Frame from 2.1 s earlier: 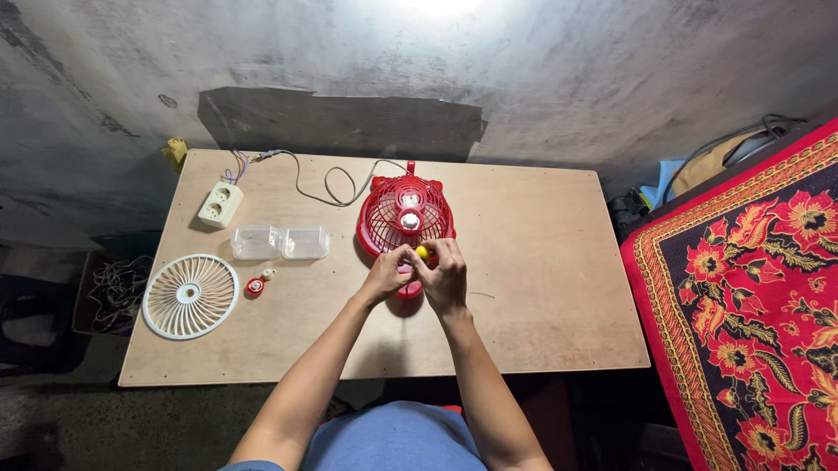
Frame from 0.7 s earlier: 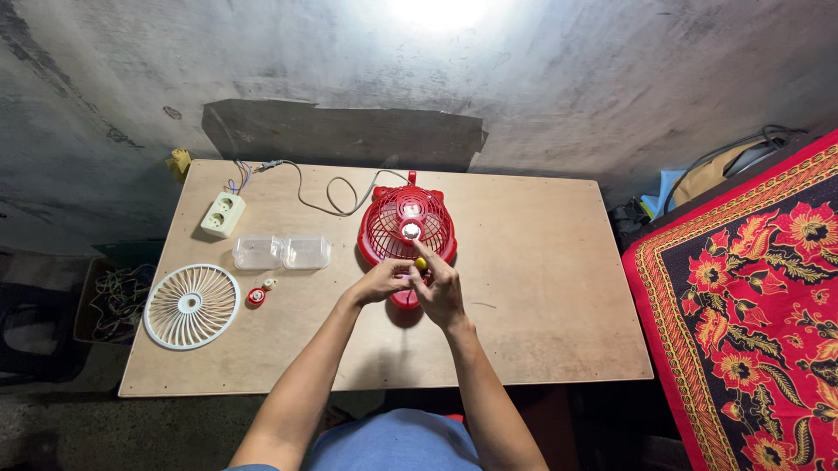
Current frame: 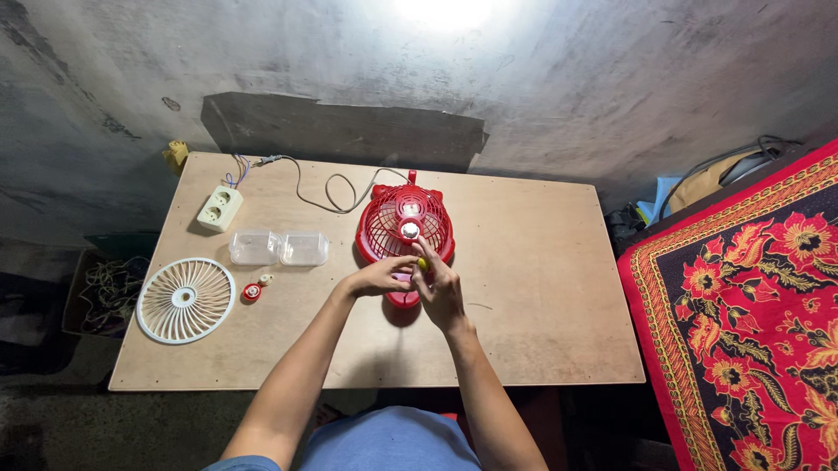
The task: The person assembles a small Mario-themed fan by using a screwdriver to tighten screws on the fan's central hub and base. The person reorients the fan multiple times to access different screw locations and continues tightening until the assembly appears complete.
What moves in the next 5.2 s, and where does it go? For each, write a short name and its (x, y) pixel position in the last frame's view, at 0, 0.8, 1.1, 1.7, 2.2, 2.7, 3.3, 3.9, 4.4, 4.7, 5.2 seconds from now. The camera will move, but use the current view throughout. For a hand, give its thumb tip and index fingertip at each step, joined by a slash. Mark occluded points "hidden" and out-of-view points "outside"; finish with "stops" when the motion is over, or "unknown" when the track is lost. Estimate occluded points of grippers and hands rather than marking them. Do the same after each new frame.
left hand: (411, 289)/(426, 262) (421, 285)/(421, 248) (413, 283)/(430, 269) (426, 278)/(416, 262) (411, 283)/(426, 265) (422, 276)/(415, 263) (416, 277)/(426, 263) (424, 280)/(420, 260) (410, 278)/(422, 263) (421, 275)/(421, 261) (416, 283)/(427, 246)
right hand: (417, 269)/(423, 235) (412, 263)/(415, 247) (410, 276)/(413, 244) (408, 260)/(427, 259) (414, 275)/(409, 252) (410, 256)/(425, 254) (413, 271)/(410, 248) (407, 255)/(422, 252) (411, 270)/(405, 250) (408, 255)/(425, 242) (414, 265)/(414, 242)

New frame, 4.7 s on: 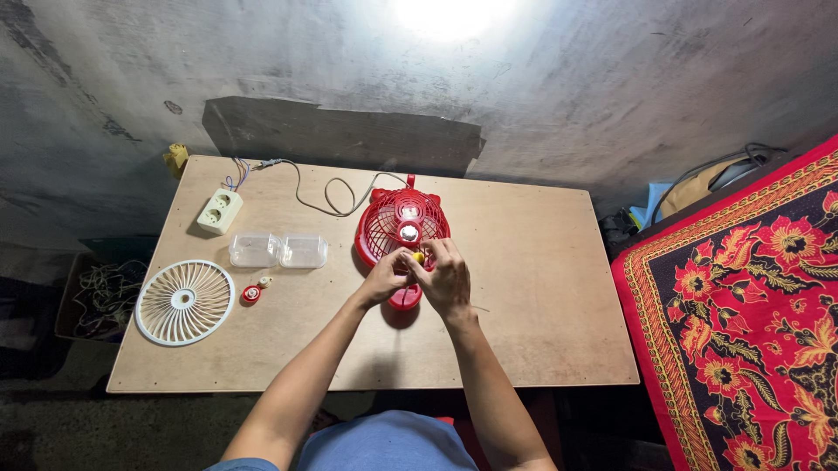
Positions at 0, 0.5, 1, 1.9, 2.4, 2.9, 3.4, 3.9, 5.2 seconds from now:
right hand: (406, 257)/(424, 245) (412, 267)/(413, 244) (403, 256)/(420, 240) (409, 264)/(409, 246) (407, 259)/(416, 250) (407, 271)/(401, 252) (407, 255)/(420, 254) (404, 276)/(403, 263) (409, 258)/(424, 253)

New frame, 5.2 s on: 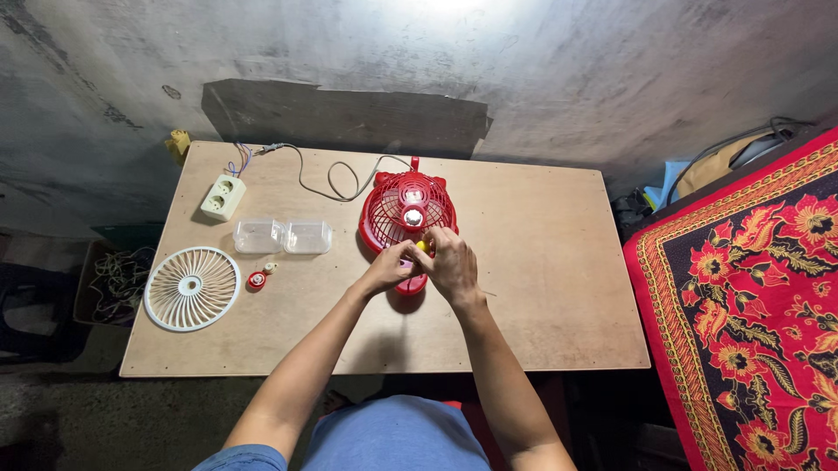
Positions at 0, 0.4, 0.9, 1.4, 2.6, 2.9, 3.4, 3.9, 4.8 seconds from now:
right hand: (410, 248)/(426, 243) (410, 266)/(407, 247) (409, 246)/(424, 241) (409, 264)/(404, 240) (410, 248)/(426, 246) (417, 260)/(412, 243) (410, 246)/(430, 244) (413, 264)/(406, 248) (417, 257)/(416, 247)

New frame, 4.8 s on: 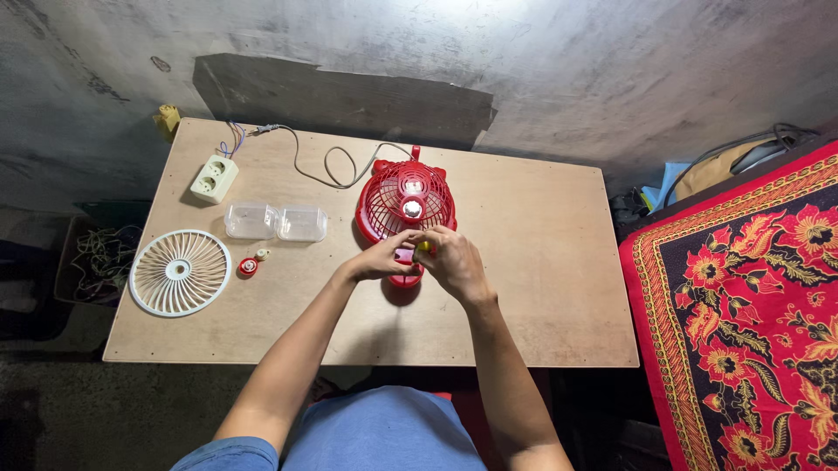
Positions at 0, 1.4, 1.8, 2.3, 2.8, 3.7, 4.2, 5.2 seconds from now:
left hand: (420, 274)/(429, 236) (410, 264)/(427, 251) (412, 257)/(417, 242) (424, 267)/(417, 225) (413, 263)/(419, 257) (402, 266)/(420, 247) (417, 257)/(413, 243) (418, 259)/(415, 249)
right hand: (418, 251)/(417, 241) (414, 256)/(409, 249) (411, 245)/(418, 227) (410, 247)/(412, 235) (404, 261)/(409, 227) (409, 258)/(407, 231) (406, 240)/(426, 230) (409, 241)/(422, 224)

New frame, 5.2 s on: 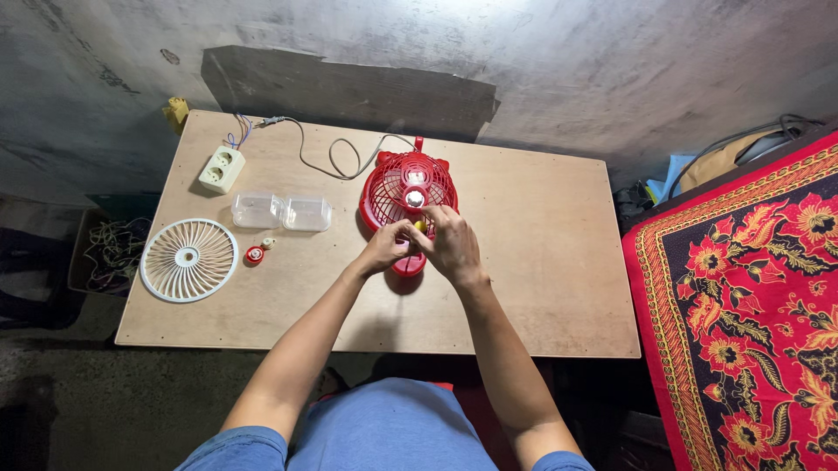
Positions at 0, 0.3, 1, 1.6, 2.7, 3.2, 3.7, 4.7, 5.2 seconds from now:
right hand: (411, 228)/(424, 212) (414, 229)/(424, 224) (410, 236)/(420, 210) (420, 241)/(415, 221) (417, 243)/(409, 225) (410, 226)/(429, 214) (412, 238)/(408, 224) (415, 231)/(422, 218) (414, 241)/(410, 226)

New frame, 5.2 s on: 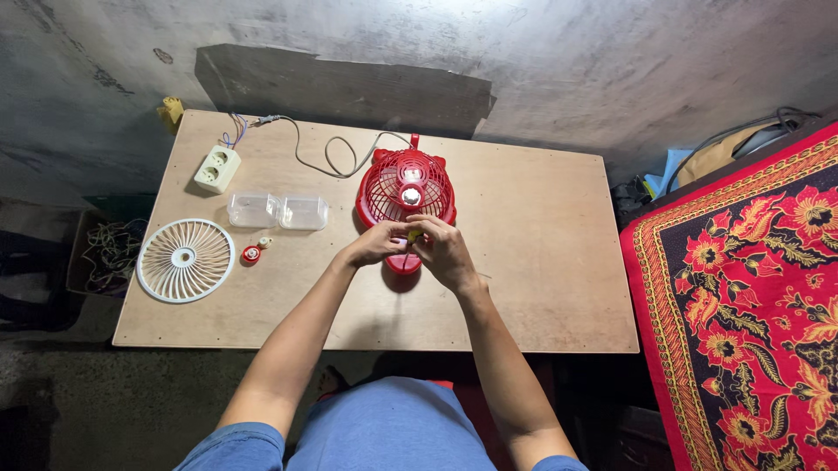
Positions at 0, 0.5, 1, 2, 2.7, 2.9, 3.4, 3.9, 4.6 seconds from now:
left hand: (412, 249)/(422, 237) (422, 243)/(413, 228) (405, 250)/(421, 227) (418, 254)/(425, 218) (429, 245)/(415, 235) (424, 252)/(420, 227) (411, 251)/(424, 241) (423, 245)/(412, 235) (410, 250)/(423, 243)
right hand: (412, 238)/(407, 224) (406, 223)/(423, 221) (409, 240)/(402, 224) (410, 238)/(403, 222) (409, 228)/(428, 223) (409, 231)/(420, 225) (406, 241)/(400, 219) (408, 227)/(426, 224) (407, 239)/(401, 218)

